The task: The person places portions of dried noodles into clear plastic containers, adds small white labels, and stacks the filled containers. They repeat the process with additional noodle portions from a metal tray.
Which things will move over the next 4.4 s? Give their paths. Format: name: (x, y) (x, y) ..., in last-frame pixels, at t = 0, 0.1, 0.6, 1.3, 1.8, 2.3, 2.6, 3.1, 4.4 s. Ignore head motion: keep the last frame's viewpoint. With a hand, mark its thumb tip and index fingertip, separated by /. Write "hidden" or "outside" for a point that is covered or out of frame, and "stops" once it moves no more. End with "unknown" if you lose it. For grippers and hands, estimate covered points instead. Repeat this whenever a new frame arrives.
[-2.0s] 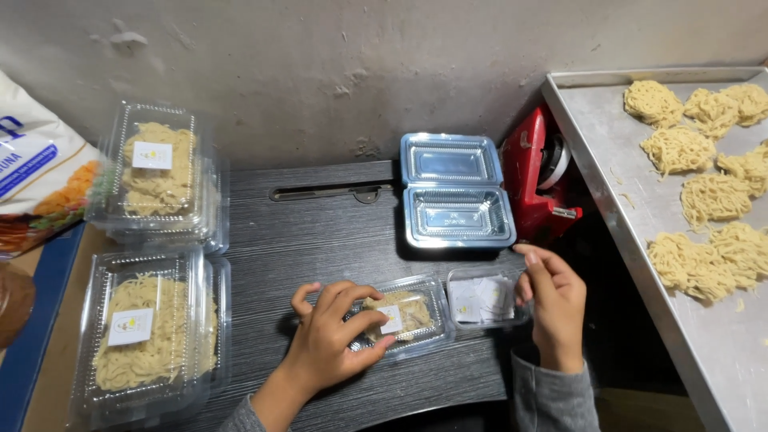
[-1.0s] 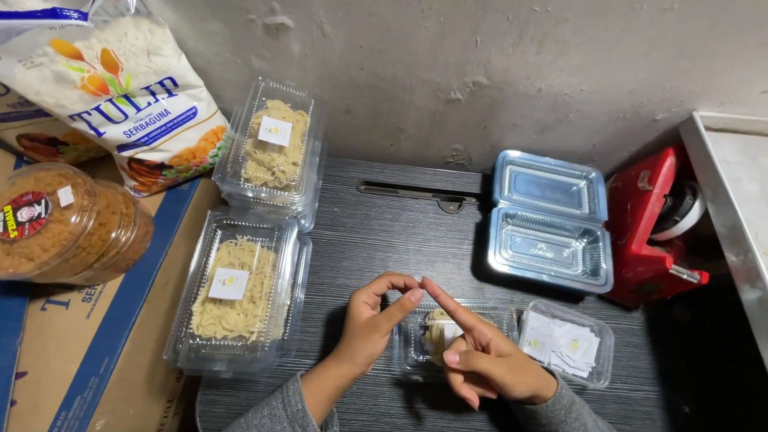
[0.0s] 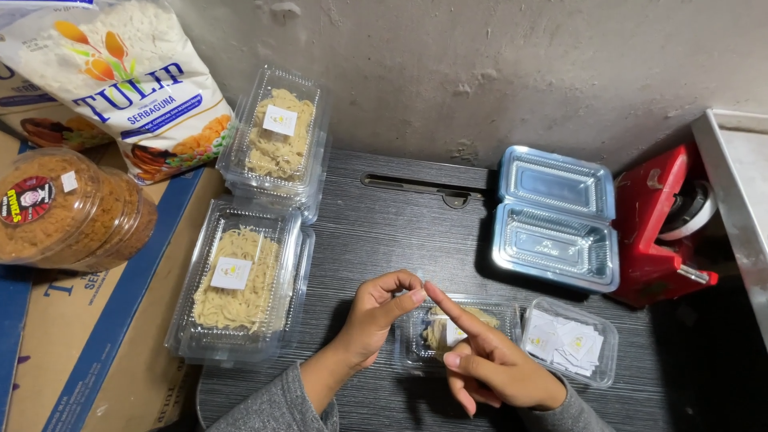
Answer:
small piece of clear tape: (424, 286) (423, 288) (433, 317) (437, 324) (441, 324) (441, 325) (442, 324) (441, 326) hidden
left hand: (423, 294)/(421, 297) (422, 295)/(420, 300) (433, 321)/(427, 320) (428, 327)/(426, 332) (432, 320)/(426, 328) (431, 317)/(424, 325) (432, 318)/(424, 325) (432, 314)/(426, 317) (428, 327)/(441, 290)
right hand: (445, 357)/(429, 285) (448, 350)/(429, 285) (497, 300)/(486, 279) (463, 332)/(457, 287) (460, 332)/(456, 288) (479, 324)/(456, 318) (471, 329)/(444, 328) stops

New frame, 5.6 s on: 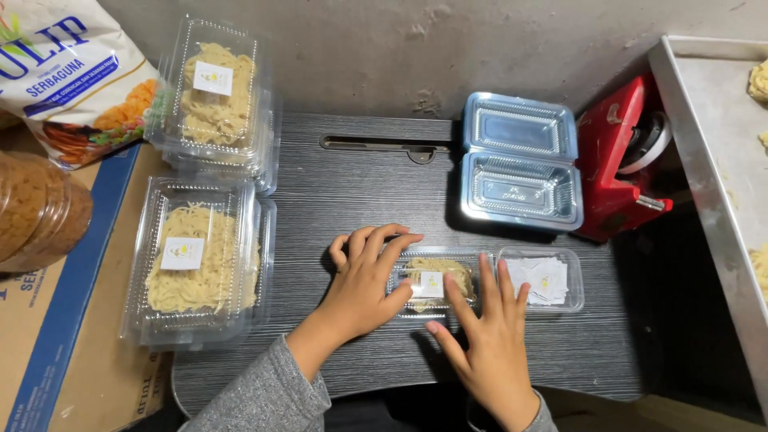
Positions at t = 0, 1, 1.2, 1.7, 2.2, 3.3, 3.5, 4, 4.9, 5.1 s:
labeled clear container of noodles: (439, 284) (439, 287) (443, 294) (414, 304) (422, 295) (182, 247) (179, 246) (178, 239) stops
left hand: (406, 284)/(420, 242) (403, 279)/(375, 239) (412, 308)/(388, 259) (378, 307)/(368, 269) (377, 324)/(382, 285) (189, 332)/(117, 281) (184, 341)/(101, 288) (154, 367)/(48, 324) (487, 236)/(474, 190) (481, 235)/(475, 196)
right hand: (430, 326)/(445, 275) (499, 343)/(507, 330) (491, 341)/(502, 307) (436, 308)/(465, 278) (452, 291)/(460, 250) (230, 220)/(231, 167) (245, 229)/(268, 168) (381, 198)/(359, 159) (487, 216)/(489, 205) (489, 213)/(490, 202)

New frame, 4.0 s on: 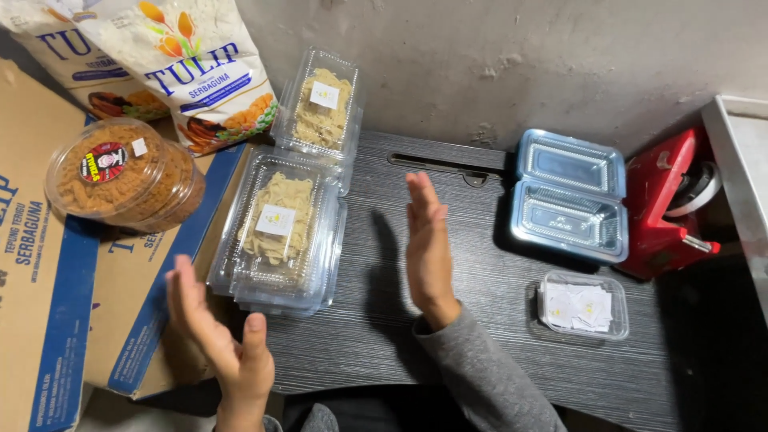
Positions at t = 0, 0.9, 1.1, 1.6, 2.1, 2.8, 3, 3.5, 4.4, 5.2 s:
left hand: (254, 318)/(181, 271) (529, 259)/(520, 215) (523, 258)/(521, 221) (519, 258)/(513, 215) (518, 258)/(513, 217) (512, 246)/(510, 237) (515, 245)/(512, 243) stops
right hand: (445, 208)/(424, 176) (530, 242)/(532, 231) (533, 238)/(534, 229) stops

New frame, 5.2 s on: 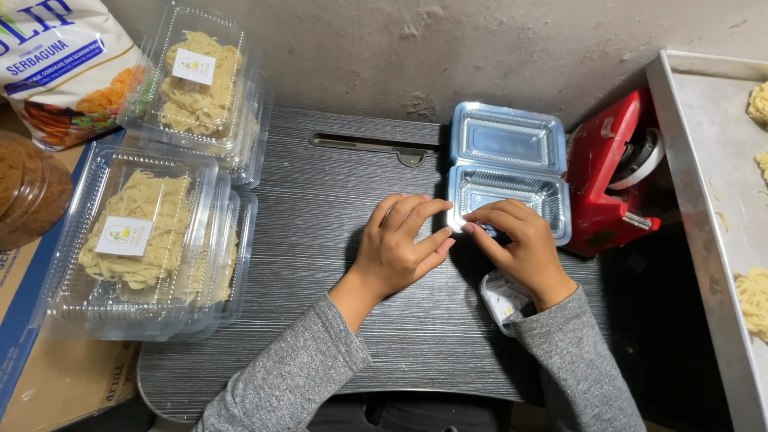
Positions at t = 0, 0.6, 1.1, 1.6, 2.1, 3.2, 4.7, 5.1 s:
clear plastic clamshell container: hidden hidden hidden hidden hidden (507, 174) (468, 231) (427, 217)
clear plastic clamshell container: hidden hidden hidden hidden hidden (508, 177) (471, 234) (431, 220)
left hand: (449, 237)/(447, 232) (450, 236)/(447, 232) (449, 235)/(451, 227) (449, 238)/(449, 225) (454, 240)/(458, 230) (445, 229)/(450, 215) (446, 331)/(464, 302) (404, 293)/(424, 279)
right hand: (466, 223)/(466, 221) (466, 223)/(466, 221) (463, 227)/(464, 221) (465, 225)/(465, 221) (469, 221)/(467, 222) (466, 227)/(466, 220) (456, 318)/(428, 308) (417, 296)/(390, 282)

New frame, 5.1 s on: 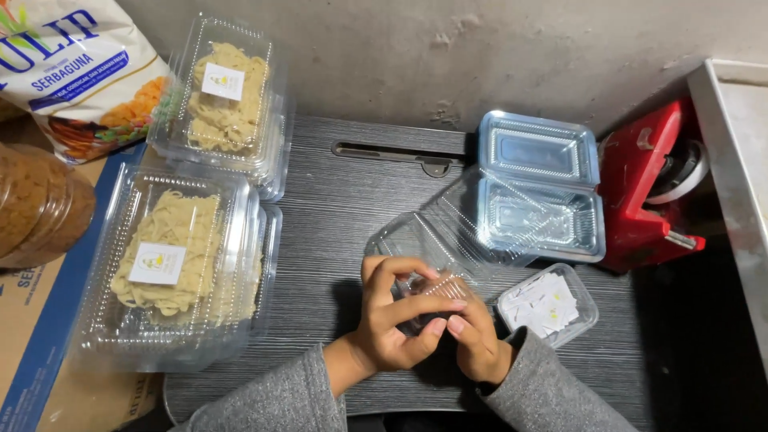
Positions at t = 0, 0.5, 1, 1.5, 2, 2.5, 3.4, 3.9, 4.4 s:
clear plastic clamshell container: (462, 236) (462, 236) (480, 225) (440, 187) (368, 123) (410, 190) (399, 189) (469, 283) (454, 278)
clear plastic clamshell container: (464, 239) (465, 239) (484, 227) (487, 212) (709, 198) (557, 186) (541, 183) stops
left hand: (441, 319)/(460, 303) (440, 320)/(459, 301) (447, 292)/(453, 279) (361, 232)/(367, 228) (334, 219)/(346, 211) (344, 220)/(347, 217) (380, 258)/(358, 188) (429, 287)/(465, 267) (457, 324)/(432, 276)
right hand: (451, 319)/(420, 302) (452, 321)/(421, 303) (455, 294)/(440, 293) (455, 273)/(438, 276) (603, 270)/(621, 257) (534, 231)/(554, 226) (484, 262)/(523, 205) (646, 385)/(598, 307) (650, 204)/(632, 179)

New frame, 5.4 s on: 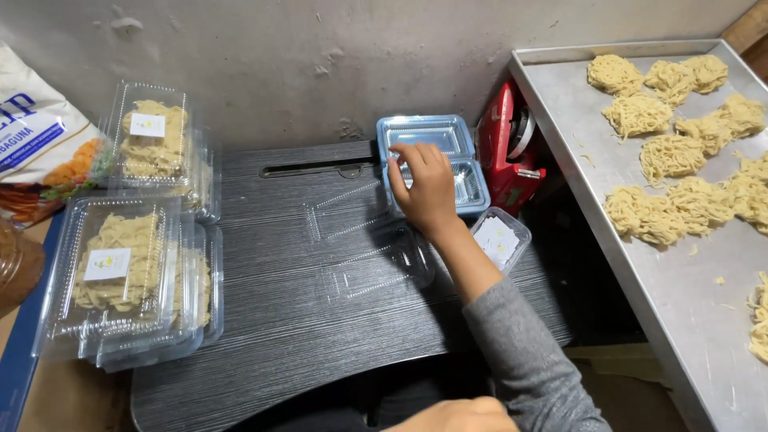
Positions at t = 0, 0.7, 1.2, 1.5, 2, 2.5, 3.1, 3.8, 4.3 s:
clear plastic clamshell container: (366, 244) (382, 234) (512, 178) (515, 158) (541, 96) (557, 99) (552, 105) (406, 183) (333, 213)
dried noodle portion: (637, 115) (637, 115) (637, 115) (637, 115) (629, 112) (624, 118) (633, 121) (545, 68) (342, 237)
left hand: outside (342, 247)/(349, 219) (458, 181)/(463, 151) (459, 173)/(464, 151) (512, 108)/(510, 90) (527, 103)/(530, 85) (524, 106)/(527, 90) (375, 192)/(385, 177) (304, 258)/(315, 217)
right hand: (391, 161)/(391, 151) (451, 245)/(445, 226) outside outside (616, 129)/(651, 81) (629, 119)/(645, 93) (639, 122)/(653, 100) (551, 60)/(539, 54) (338, 242)/(334, 229)

